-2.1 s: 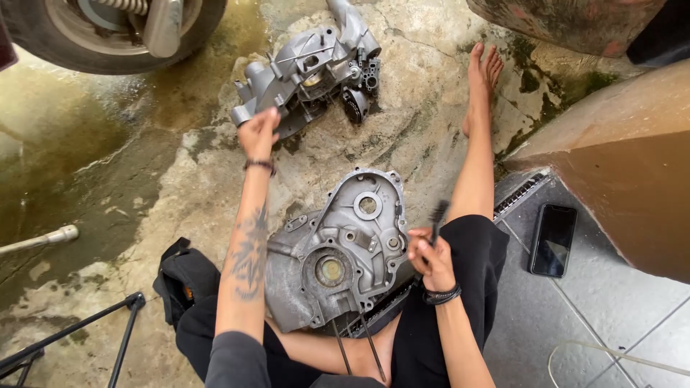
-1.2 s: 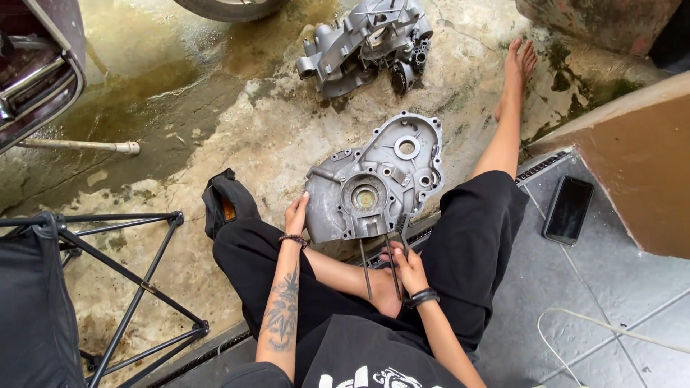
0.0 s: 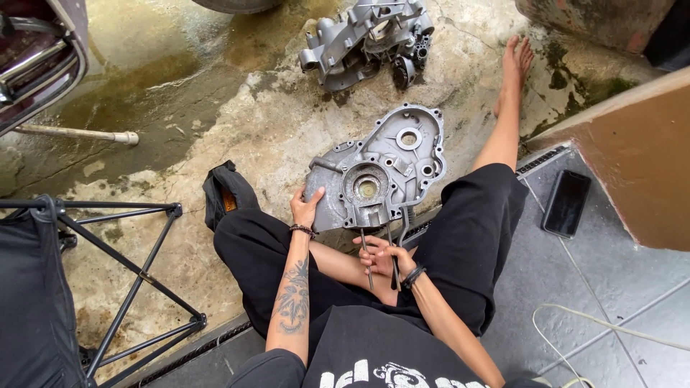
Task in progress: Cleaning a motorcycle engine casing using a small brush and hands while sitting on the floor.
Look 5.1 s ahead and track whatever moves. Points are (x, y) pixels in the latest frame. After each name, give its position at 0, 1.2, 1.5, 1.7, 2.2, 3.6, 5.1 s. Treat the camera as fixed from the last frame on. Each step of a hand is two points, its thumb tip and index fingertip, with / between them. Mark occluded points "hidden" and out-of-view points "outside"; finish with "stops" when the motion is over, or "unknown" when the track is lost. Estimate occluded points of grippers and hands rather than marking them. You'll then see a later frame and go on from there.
silver crankcase half with two long studs: (375, 174) (335, 184) (359, 193) (350, 190) (445, 103) (376, 170) (355, 196)
small black brush: (405, 228) (395, 277) (393, 267) (394, 258) (482, 219) (432, 221) (386, 247)
left hand: (323, 187)/(309, 184) (332, 158)/(333, 133) (347, 149)/(341, 122) (353, 144)/(343, 114) (406, 115)/(380, 58) (295, 193)/(289, 201) (300, 149)/(288, 150)
right hand: (379, 255)/(354, 241) (402, 274)/(406, 239) (412, 266)/(427, 230) (406, 263)/(418, 227) (447, 247)/(435, 215) (447, 219)/(443, 174) (386, 256)/(389, 272)

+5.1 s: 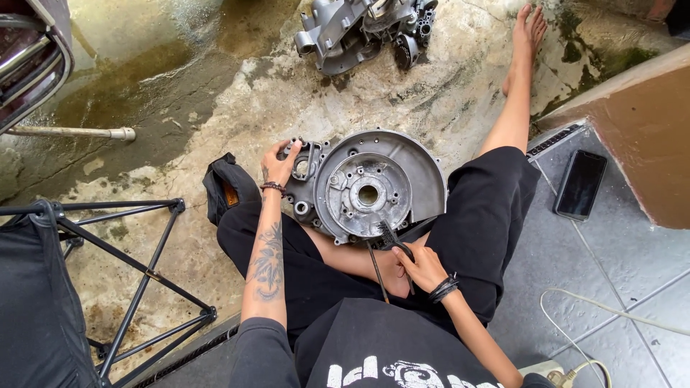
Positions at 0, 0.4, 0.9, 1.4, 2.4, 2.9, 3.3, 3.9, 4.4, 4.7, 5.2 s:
small black brush: (395, 240) (395, 241) (470, 198) (447, 172) (418, 196) (390, 179) (396, 174) (388, 168) (388, 185) (362, 183) (363, 200)
left hand: (302, 141)/(290, 141) (262, 163)/(256, 159) (292, 177)/(275, 183) (307, 187)/(276, 176) (311, 185)/(284, 176) (312, 187)/(285, 175) (312, 189)/(283, 175) (314, 189)/(289, 174) stops
right hand: (395, 250)/(399, 266) (394, 248)/(396, 267) (458, 206)/(443, 206) (436, 179)/(439, 191) (422, 216)/(425, 192) (394, 200)/(389, 186) (399, 190)/(395, 178) (393, 184)/(388, 167) (395, 201)/(388, 187) (374, 196)/(372, 189) (374, 210)/(371, 207)

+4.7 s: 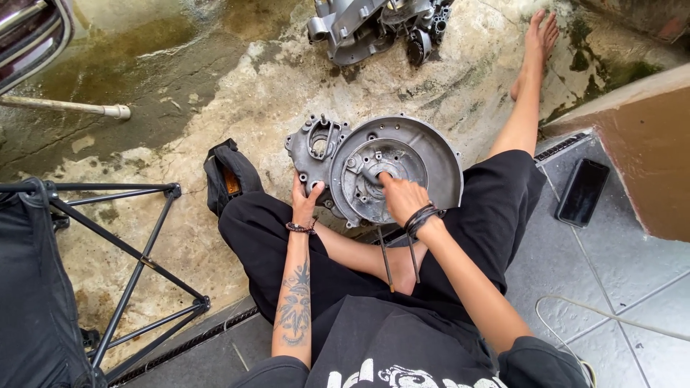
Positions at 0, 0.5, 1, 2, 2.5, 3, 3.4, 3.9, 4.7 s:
small black brush: (374, 178) (376, 195) (395, 210) (403, 197) (404, 189) (402, 176) (405, 187) (405, 188) (404, 192)
right hand: (387, 192)/(385, 184) (387, 206)/(384, 203) (404, 228)/(403, 199) (415, 226)/(407, 204) (408, 212)/(404, 194) (402, 201)/(401, 186) (405, 207)/(403, 194) (406, 211)/(403, 197) (407, 213)/(404, 200)

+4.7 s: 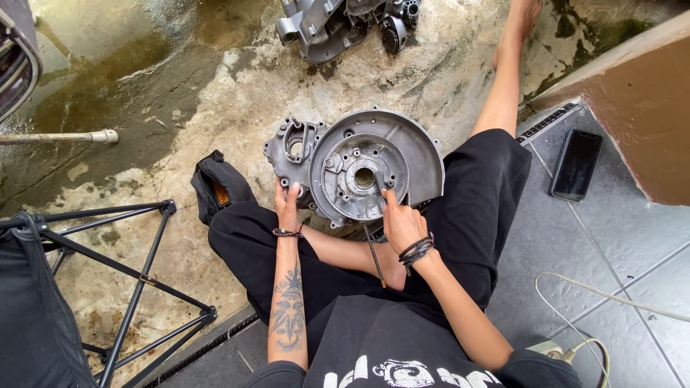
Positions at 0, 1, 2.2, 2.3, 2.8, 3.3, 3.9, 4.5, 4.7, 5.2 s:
small black brush: (383, 186) (373, 159) (382, 170) (376, 161) (381, 182) (383, 174) (378, 166) (337, 198) (351, 218) (359, 236)
right hand: (388, 208)/(384, 194) (376, 177)/(374, 166) (383, 189)/(379, 179) (377, 181)/(375, 169) (386, 204)/(384, 192) (384, 193)/(380, 182) (387, 187)/(381, 176) (344, 215)/(341, 204) (363, 235)/(353, 218) (374, 254)/(366, 237)

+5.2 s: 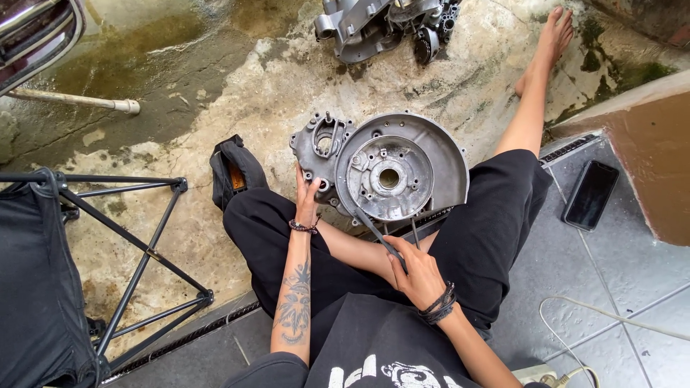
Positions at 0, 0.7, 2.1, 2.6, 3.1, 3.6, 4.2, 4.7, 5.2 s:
small black brush: (377, 234) (362, 214) (362, 144) (376, 121) (414, 123) (458, 202) (444, 197) (438, 158) (441, 194)
right hand: (391, 254)/(385, 236) (375, 240)/(371, 230) (374, 136)/(379, 133) (385, 113)/(397, 102) (433, 125)/(446, 125) (461, 222)/(464, 209) (448, 218)/(449, 206) (442, 175)/(441, 166) (447, 213)/(446, 203)

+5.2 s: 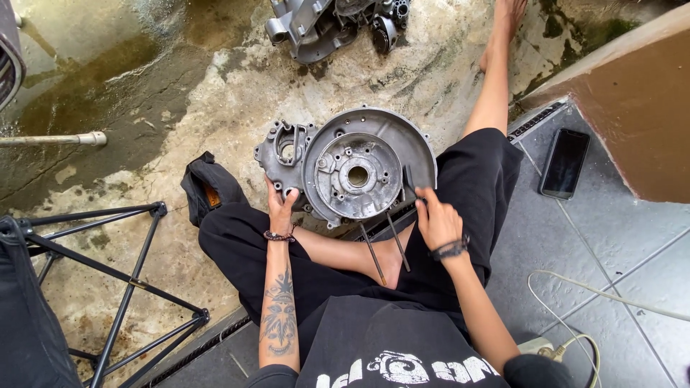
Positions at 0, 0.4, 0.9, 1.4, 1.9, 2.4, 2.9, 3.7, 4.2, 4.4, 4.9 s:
small black brush: (411, 185) (412, 203) (406, 171) (423, 183) (425, 207) (403, 144) (372, 112) (339, 124) (426, 188) (448, 190) (394, 166)
right hand: (419, 204)/(418, 194) (416, 223)/(416, 212) (410, 190)/(410, 179) (422, 200)/(432, 197) (422, 234)/(429, 231) (403, 161)/(407, 157) (390, 115)/(389, 116) (349, 126)/(360, 112) (425, 191)/(437, 187) (443, 196)/(448, 188) (392, 192)/(387, 181)

